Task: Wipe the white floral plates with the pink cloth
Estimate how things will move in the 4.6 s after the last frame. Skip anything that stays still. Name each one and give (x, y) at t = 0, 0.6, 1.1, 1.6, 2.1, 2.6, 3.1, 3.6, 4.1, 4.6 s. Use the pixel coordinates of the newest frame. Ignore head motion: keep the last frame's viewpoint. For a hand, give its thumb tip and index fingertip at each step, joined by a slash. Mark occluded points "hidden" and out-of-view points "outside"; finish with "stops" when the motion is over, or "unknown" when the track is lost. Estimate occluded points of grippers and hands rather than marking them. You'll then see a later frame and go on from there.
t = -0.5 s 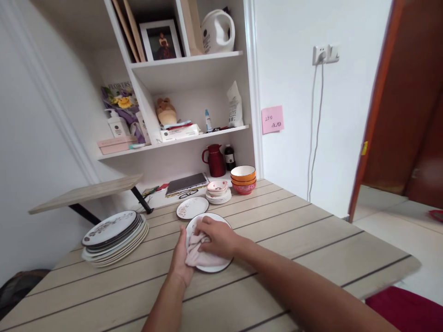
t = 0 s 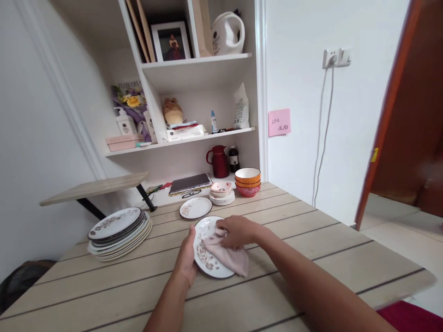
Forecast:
pink cloth: (228, 255) (212, 235) (236, 264) (212, 231) (237, 268) (213, 233) (237, 267) (208, 244) (235, 267) (216, 234)
right hand: (223, 245)/(222, 236) (210, 229)/(210, 218) (231, 258)/(223, 247) (214, 225)/(212, 217) (230, 261)/(222, 250) (214, 226)/(213, 220) (233, 261)/(226, 252) (208, 232)/(206, 226) (228, 257)/(224, 250) (216, 225)/(215, 220)

